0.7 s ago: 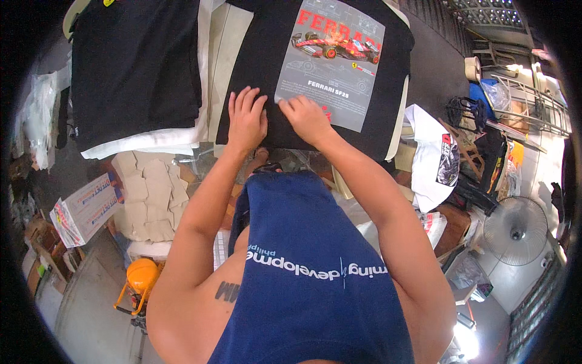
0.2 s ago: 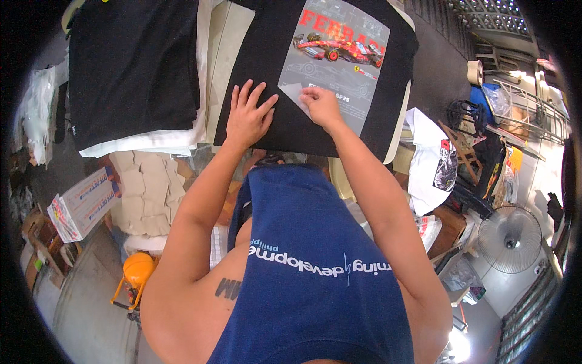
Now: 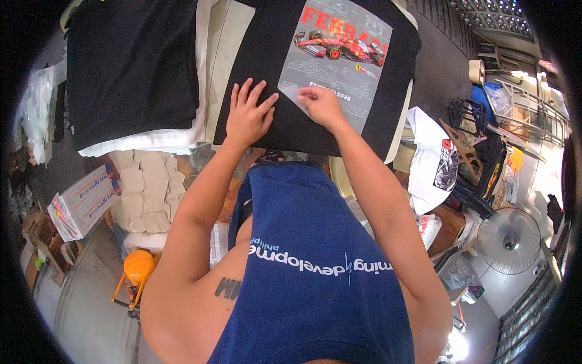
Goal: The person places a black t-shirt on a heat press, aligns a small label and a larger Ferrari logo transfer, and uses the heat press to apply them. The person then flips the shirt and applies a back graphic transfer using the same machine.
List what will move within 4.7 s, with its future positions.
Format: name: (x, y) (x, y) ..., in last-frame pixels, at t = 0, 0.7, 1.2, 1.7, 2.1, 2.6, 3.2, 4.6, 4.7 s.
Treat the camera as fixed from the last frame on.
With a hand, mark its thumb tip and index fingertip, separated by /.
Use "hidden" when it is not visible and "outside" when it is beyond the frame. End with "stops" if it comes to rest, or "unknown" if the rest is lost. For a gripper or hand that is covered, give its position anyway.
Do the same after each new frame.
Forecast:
black Ferrari t-shirt: (316, 69) (317, 69) (317, 70) (317, 70) (318, 69) (319, 74) (320, 65) (293, 261) (275, 268)
large translucent transfer film: (336, 62) (337, 64) (336, 64) (337, 65) (338, 64) (355, 61) (437, 183) hidden hidden
right hand: (299, 97)/(300, 94) (284, 90)/(290, 90) (283, 94)/(292, 92) (297, 90)/(302, 88) (306, 86)/(307, 87) (394, 76)/(393, 76) (425, 234)/(425, 232) (270, 300)/(278, 302) (241, 302)/(245, 305)

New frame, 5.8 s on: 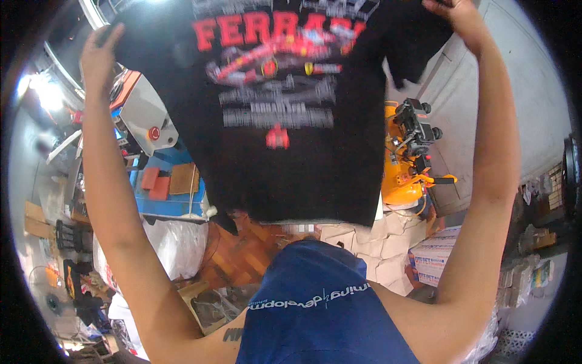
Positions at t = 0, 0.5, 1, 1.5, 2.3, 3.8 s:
black Ferrari t-shirt: (282, 105) (286, 149) (302, 203) (292, 179) (307, 177) (307, 177)
small clear label film: hidden (311, 70) (317, 117) (320, 120) (322, 117) (225, 202)
left hand: (118, 32)/(107, 30) (181, 203)/(182, 195) (242, 297)/(242, 291) (247, 276)/(246, 266) (208, 298)/(207, 297) (229, 200)/(227, 182)
right hand: (426, 10)/(432, 8) (438, 175)/(434, 165) (401, 268)/(397, 263) (327, 140)/(328, 136) (333, 113)/(332, 106) (240, 204)/(235, 199)

